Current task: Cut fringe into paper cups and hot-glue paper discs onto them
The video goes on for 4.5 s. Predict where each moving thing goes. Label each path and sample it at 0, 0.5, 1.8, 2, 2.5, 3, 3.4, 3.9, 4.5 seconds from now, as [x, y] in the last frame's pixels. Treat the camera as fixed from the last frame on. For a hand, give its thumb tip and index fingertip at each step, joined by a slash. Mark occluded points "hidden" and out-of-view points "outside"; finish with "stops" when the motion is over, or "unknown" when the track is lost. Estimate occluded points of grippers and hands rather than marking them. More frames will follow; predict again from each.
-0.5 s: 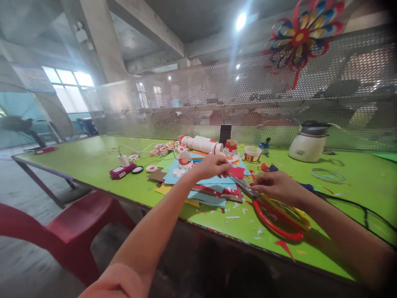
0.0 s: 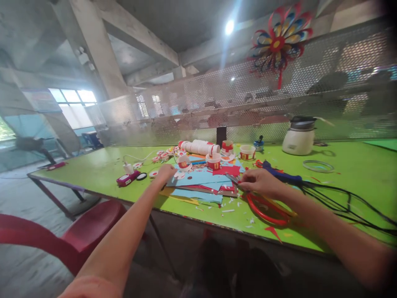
white paper disc with red marks: hidden hidden [237, 177] [237, 176] [239, 177] [240, 176] [240, 175] [233, 170] [227, 168]
left hand: [177, 168]/[175, 165] [178, 166]/[176, 165] [238, 176]/[235, 176] [237, 176]/[235, 176] [237, 177]/[233, 176] [237, 174]/[231, 174] [239, 174]/[237, 174] [235, 171]/[231, 169] [228, 170]/[224, 165]
right hand: [239, 185]/[244, 189] [237, 182]/[237, 182] [242, 172]/[242, 176] [242, 172]/[242, 177] [243, 173]/[246, 174] [245, 169]/[244, 168] [244, 170]/[243, 168] [249, 164]/[248, 163] [272, 169]/[272, 165]

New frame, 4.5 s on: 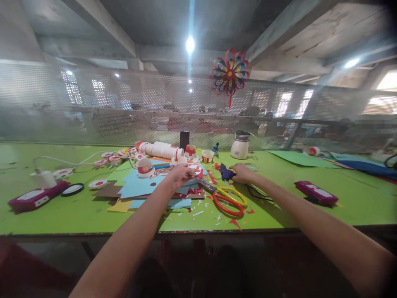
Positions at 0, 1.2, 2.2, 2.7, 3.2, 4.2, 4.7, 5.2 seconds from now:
blue hot glue gun: [226, 173] [221, 165] [217, 168] stops
right hand: [228, 170]/[228, 167] [217, 169]/[218, 179] [214, 173]/[217, 183] stops

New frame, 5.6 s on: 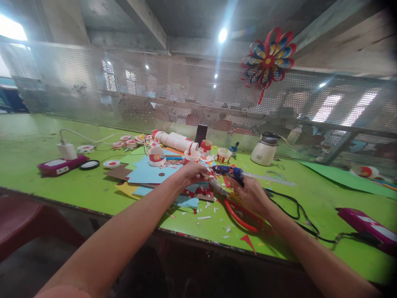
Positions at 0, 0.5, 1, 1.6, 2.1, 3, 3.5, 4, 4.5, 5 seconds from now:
blue hot glue gun: [233, 172] [236, 170] [232, 172] [240, 167] [258, 170] [251, 180] stops
white paper disc with red marks: [208, 172] [209, 172] [208, 172] [209, 172] [205, 169] [216, 178] [214, 184] [214, 186] [214, 181] [209, 173]
left hand: [210, 173]/[209, 171] [209, 173]/[208, 170] [211, 174]/[208, 172] [210, 173]/[208, 171] [207, 169]/[205, 166] [214, 181]/[214, 179] [215, 185]/[217, 184] [216, 183]/[219, 186] [213, 180]/[216, 180] [208, 174]/[209, 173]
right hand: [229, 178]/[233, 187] [232, 176]/[233, 184] [228, 179]/[232, 188] [235, 172]/[236, 177] [257, 174]/[259, 170] [226, 178]/[224, 180] [220, 185]/[218, 188] [221, 186]/[222, 189] [224, 176]/[222, 179] [219, 202]/[220, 206]

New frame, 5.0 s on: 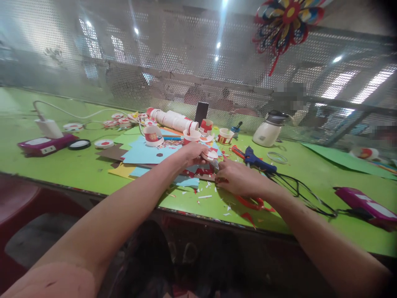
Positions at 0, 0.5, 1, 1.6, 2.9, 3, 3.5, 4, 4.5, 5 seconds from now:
white paper disc with red marks: [210, 153] [211, 155] [215, 163] [218, 165] [216, 166] [216, 166] [215, 166] [215, 166] stops
left hand: [209, 155]/[210, 153] [210, 156]/[212, 155] [216, 158]/[217, 160] [217, 161]/[218, 163] stops
right hand: [220, 182]/[221, 186] [221, 175]/[220, 182] [226, 153]/[230, 158] [221, 157]/[221, 158] [220, 159]/[221, 157] [220, 159]/[221, 157] [220, 159]/[222, 159] [218, 162]/[219, 160] [219, 161]/[219, 158] [221, 158]/[220, 157]

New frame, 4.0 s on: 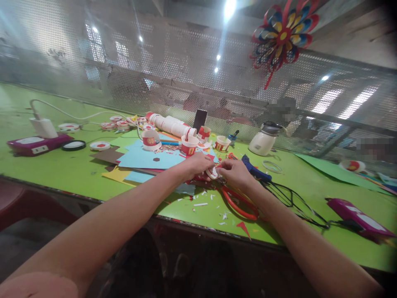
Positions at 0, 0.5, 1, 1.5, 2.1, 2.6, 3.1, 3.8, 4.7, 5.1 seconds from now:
blue hot glue gun: [254, 169] [254, 169] [254, 169] [254, 169] [254, 169] [254, 169] [254, 169] [254, 169] [254, 169] [277, 151]
white paper disc with red marks: [212, 173] [214, 172] [214, 171] [215, 172] [215, 172] [215, 173] [214, 174] [216, 171] [207, 160] [208, 160]
left hand: [213, 168]/[215, 171] [214, 166]/[217, 170] [213, 167]/[215, 170] [215, 167]/[218, 167] [215, 167]/[218, 166] [218, 168]/[221, 165] [221, 172]/[225, 166] [215, 169]/[215, 169] [204, 160]/[207, 157] [205, 161]/[207, 157]
right hand: [215, 169]/[215, 167] [216, 168]/[215, 166] [217, 165]/[217, 165] [221, 161]/[222, 166] [219, 166]/[220, 166] [219, 163]/[221, 169] [217, 169]/[216, 171] [224, 161]/[223, 162] [252, 170]/[252, 167] [254, 164]/[253, 161]

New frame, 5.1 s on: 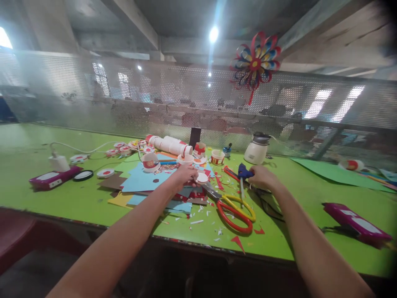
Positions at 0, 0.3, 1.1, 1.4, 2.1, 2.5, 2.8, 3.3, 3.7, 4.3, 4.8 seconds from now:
blue hot glue gun: [244, 172] [245, 151] [199, 154] [192, 159] [191, 165] [190, 166] [190, 166] [191, 169] [192, 171] [187, 169] [226, 179]
right hand: [247, 175]/[247, 172] [243, 162]/[242, 163] [221, 176]/[226, 184] [221, 175]/[226, 184] [220, 175]/[225, 183] [220, 175]/[227, 184] [221, 174]/[227, 183] [218, 176]/[225, 185] [217, 177]/[224, 185] [221, 171]/[227, 179] [237, 178]/[238, 175]

